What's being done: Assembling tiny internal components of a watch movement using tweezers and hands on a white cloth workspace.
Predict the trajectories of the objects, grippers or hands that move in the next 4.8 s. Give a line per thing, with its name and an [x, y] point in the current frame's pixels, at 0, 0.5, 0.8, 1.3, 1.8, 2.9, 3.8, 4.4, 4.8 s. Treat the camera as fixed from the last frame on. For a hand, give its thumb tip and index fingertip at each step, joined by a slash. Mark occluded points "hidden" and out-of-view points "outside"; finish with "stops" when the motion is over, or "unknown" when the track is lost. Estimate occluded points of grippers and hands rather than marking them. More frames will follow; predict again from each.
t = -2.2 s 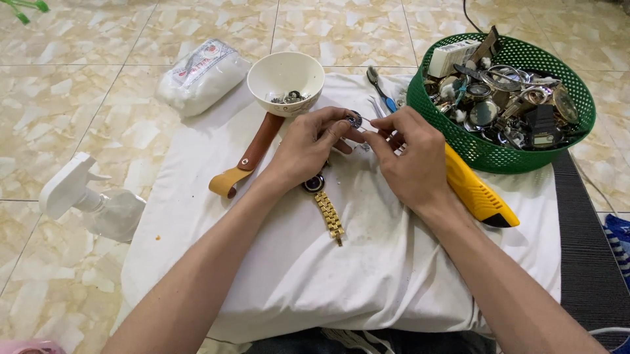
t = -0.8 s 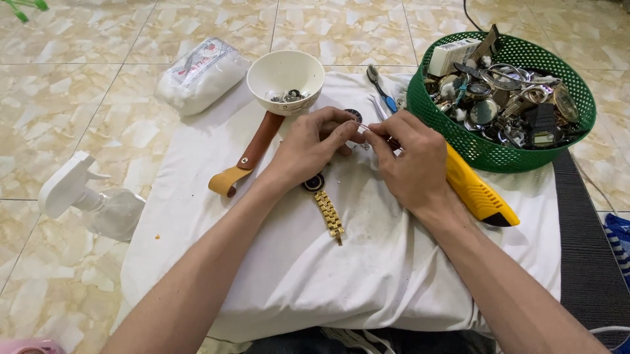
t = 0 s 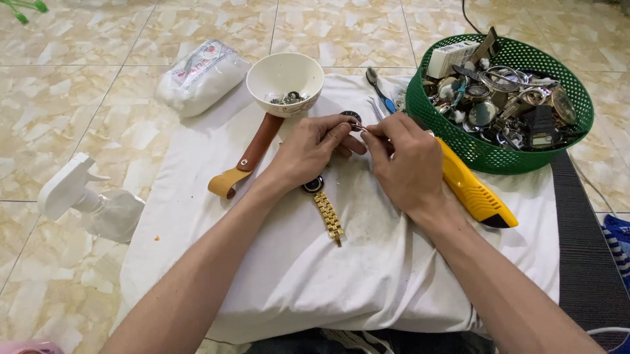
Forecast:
red tweezers: [384, 140] [385, 138] [385, 135] [386, 132] [388, 133] [386, 137] [372, 137] [385, 138] [386, 142]

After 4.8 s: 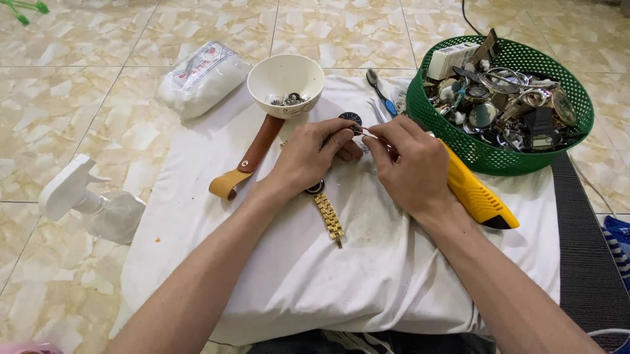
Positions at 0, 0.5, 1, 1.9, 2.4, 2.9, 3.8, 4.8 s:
red tweezers: [386, 144] [392, 136] [389, 138] [385, 142] [380, 145] [387, 140] [397, 135] [392, 138]
left hand: [349, 133]/[361, 129] [347, 130]/[357, 118] [354, 135]/[356, 123] [354, 136]/[356, 125] [356, 136]/[358, 130] [353, 132]/[356, 122] [362, 125]/[354, 109] [368, 137]/[356, 117]
right hand: [367, 136]/[371, 132] [378, 129]/[378, 129] [369, 134]/[371, 131] [368, 133]/[370, 130] [364, 136]/[367, 138] [372, 133]/[374, 134] [383, 131]/[385, 122] [379, 136]/[375, 133]

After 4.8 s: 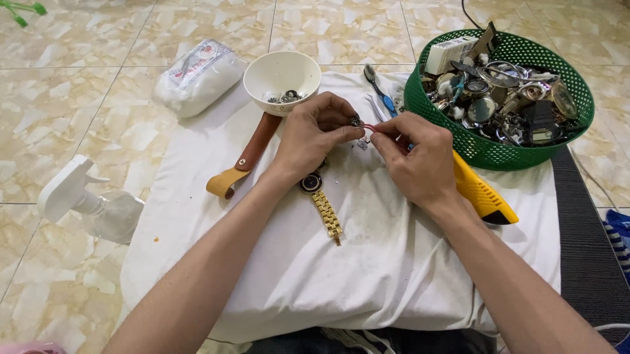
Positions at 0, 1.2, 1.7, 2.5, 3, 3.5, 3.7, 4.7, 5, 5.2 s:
left hand: [366, 135]/[354, 115] [366, 131]/[349, 112] [365, 130]/[349, 113] [366, 132]/[352, 112] [367, 130]/[352, 111] [370, 132]/[366, 106] [369, 132]/[366, 107] [364, 125]/[369, 109] [365, 128]/[361, 107] [365, 127]/[360, 107]

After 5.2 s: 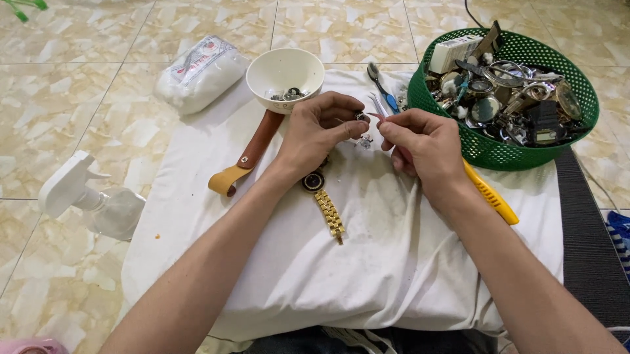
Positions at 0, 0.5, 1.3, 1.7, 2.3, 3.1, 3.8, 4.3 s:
left hand: [368, 127]/[364, 106] [369, 132]/[363, 110] [369, 133]/[364, 110] [370, 133]/[366, 110] [370, 138]/[369, 118] [354, 119]/[363, 108] [356, 125]/[364, 121] [369, 138]/[368, 107]
right hand: [386, 130]/[383, 125] [380, 135]/[377, 132] [380, 137]/[377, 131] [380, 138]/[377, 134] [381, 141]/[378, 139] [386, 145]/[378, 142] [384, 127]/[383, 120] [385, 132]/[383, 129]

